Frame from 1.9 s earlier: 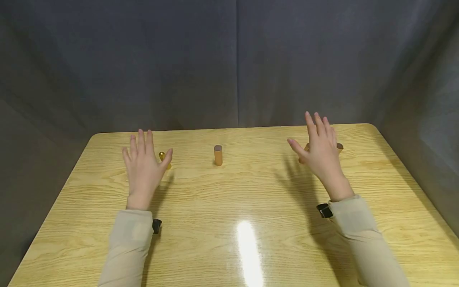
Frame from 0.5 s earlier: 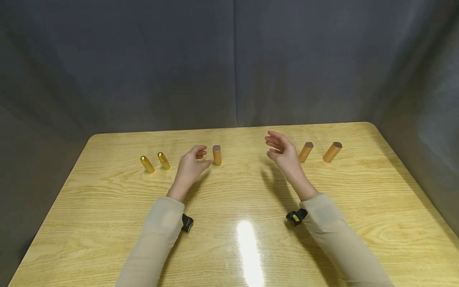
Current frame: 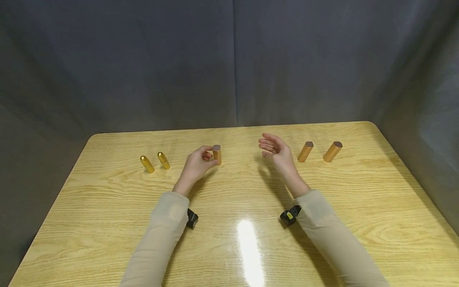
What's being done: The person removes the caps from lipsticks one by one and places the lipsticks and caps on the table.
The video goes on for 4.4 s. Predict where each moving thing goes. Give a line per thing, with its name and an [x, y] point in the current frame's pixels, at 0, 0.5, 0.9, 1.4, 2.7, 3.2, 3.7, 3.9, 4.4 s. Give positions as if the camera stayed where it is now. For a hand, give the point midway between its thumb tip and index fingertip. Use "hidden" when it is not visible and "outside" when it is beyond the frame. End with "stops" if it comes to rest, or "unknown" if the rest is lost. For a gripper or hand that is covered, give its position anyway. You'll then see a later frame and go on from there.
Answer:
copper hexagonal lipstick body: [218, 160] [219, 161] [221, 164] [223, 165] [233, 160] [236, 164] stops
copper hexagonal lipstick cap: [217, 150] [218, 150] [217, 149] [225, 149] [242, 148] stops
left hand: [218, 154] [220, 153] [221, 153] [227, 152] [237, 157] stops
right hand: [262, 143] [255, 145] [250, 145] [241, 144] [243, 146] stops

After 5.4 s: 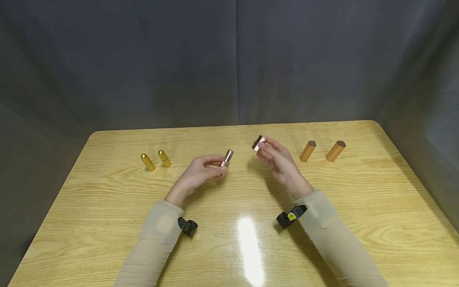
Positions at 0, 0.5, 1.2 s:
copper hexagonal lipstick body: [224, 163] [210, 162] [188, 160]
copper hexagonal lipstick cap: [259, 143] [263, 145] [274, 149]
left hand: [227, 163] [213, 160] [192, 158]
right hand: [260, 140] [263, 143] [270, 146]

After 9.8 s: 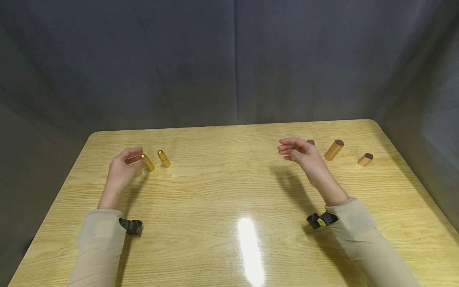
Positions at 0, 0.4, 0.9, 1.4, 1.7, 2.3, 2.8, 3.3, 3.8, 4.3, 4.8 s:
gold bullet lipstick body: [150, 167] [150, 167] [148, 168] [155, 163] [167, 165] [193, 172] [202, 175] [209, 177] [215, 178] [218, 177] [221, 172]
gold bullet lipstick cap: [145, 159] [145, 159] [143, 158] [149, 150] [164, 151] [194, 158] [206, 160] [214, 161] [221, 163] [226, 163] [227, 158]
left hand: [150, 153] [151, 156] [150, 155] [157, 148] [170, 147] [197, 157] [208, 157] [216, 158] [221, 163] [224, 166] [225, 168]
right hand: [281, 145] [274, 149] [265, 150] [259, 148] [253, 148] [240, 154] [234, 157] [230, 157] stops

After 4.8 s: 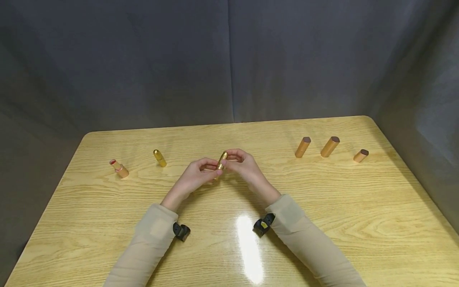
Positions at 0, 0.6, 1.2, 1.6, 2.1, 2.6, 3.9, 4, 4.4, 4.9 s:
gold bullet lipstick body: [218, 171] [221, 170] [221, 172] [221, 170] [223, 169] [223, 169] [189, 164] [184, 164] [161, 166] [146, 172]
gold bullet lipstick cap: [224, 157] [227, 156] [228, 157] [229, 157] [230, 157] [231, 155] [253, 148] [256, 148] [271, 148] [291, 151]
left hand: [222, 167] [225, 166] [225, 166] [227, 166] [227, 167] [226, 166] [194, 161] [189, 161] [168, 163] [153, 168]
right hand: [224, 157] [227, 156] [228, 156] [228, 156] [228, 157] [229, 154] [253, 146] [255, 146] [270, 145] [287, 148]

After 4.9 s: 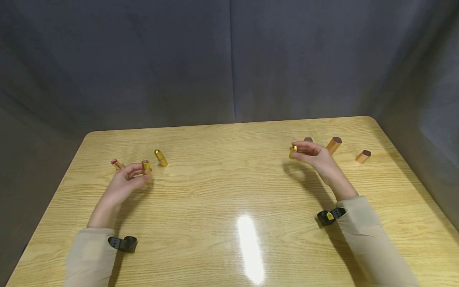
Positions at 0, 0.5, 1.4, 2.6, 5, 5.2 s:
gold bullet lipstick body: [148, 172] [139, 175] [120, 184] hidden [107, 179] [107, 179]
gold bullet lipstick cap: [293, 151] [308, 157] [337, 161] [343, 159] hidden [343, 162]
left hand: [154, 168] [147, 172] [130, 182] unknown
right hand: [289, 149] [304, 154] [332, 160] [338, 156] unknown

